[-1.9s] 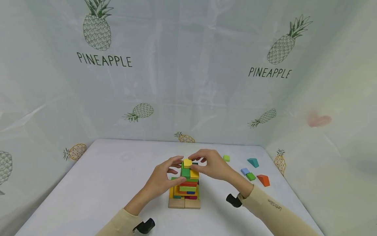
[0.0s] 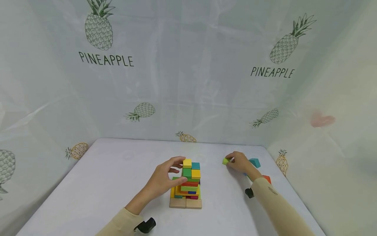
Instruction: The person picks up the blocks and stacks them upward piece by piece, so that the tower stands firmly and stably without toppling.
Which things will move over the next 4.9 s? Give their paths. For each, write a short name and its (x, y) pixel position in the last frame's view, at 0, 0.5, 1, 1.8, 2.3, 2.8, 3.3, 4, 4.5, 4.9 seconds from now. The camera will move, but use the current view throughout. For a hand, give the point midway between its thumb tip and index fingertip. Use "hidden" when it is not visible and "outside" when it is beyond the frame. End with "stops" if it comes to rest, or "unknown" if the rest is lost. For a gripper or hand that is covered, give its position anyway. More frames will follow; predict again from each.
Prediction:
lime green cube block: (226, 161) (205, 158) (195, 164) stops
light blue cube block: (246, 172) (246, 172) (246, 172) (246, 172) (246, 172) (243, 171) (236, 171) (215, 164) (195, 172) (191, 173)
right hand: (229, 163) (207, 162) (197, 167) (210, 163) (248, 172) (247, 175) (240, 173) (217, 168) (196, 176) (193, 178)

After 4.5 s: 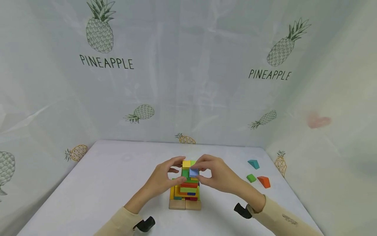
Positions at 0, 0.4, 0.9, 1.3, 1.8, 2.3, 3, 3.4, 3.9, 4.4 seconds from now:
green cube block: (251, 178) (251, 178) (251, 178) (251, 178) (251, 178) (252, 177) (244, 179) (219, 172) (198, 173) (195, 172)
right hand: (195, 177) (192, 179) (190, 178) (190, 178) (221, 170) (254, 180) (247, 182) (221, 176) (200, 177) (197, 175)

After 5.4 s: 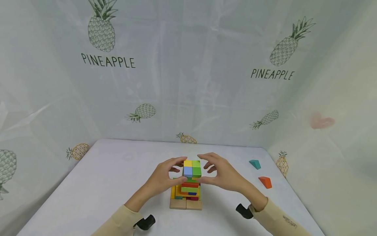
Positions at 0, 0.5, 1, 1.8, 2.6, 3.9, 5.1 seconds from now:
teal triangular block: (255, 164) (255, 164) (254, 163) (243, 160) (196, 161) (192, 161) (192, 161)
right hand: (199, 170) (245, 162) (256, 164) (247, 162) (199, 163) (225, 164) (269, 184)

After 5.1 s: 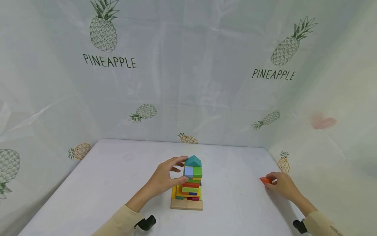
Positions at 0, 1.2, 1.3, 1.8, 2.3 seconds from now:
orange triangular block: (266, 181) (208, 168) (203, 168) (196, 170) (196, 170)
right hand: (270, 185) (213, 172) (207, 172) (199, 173) (201, 168)

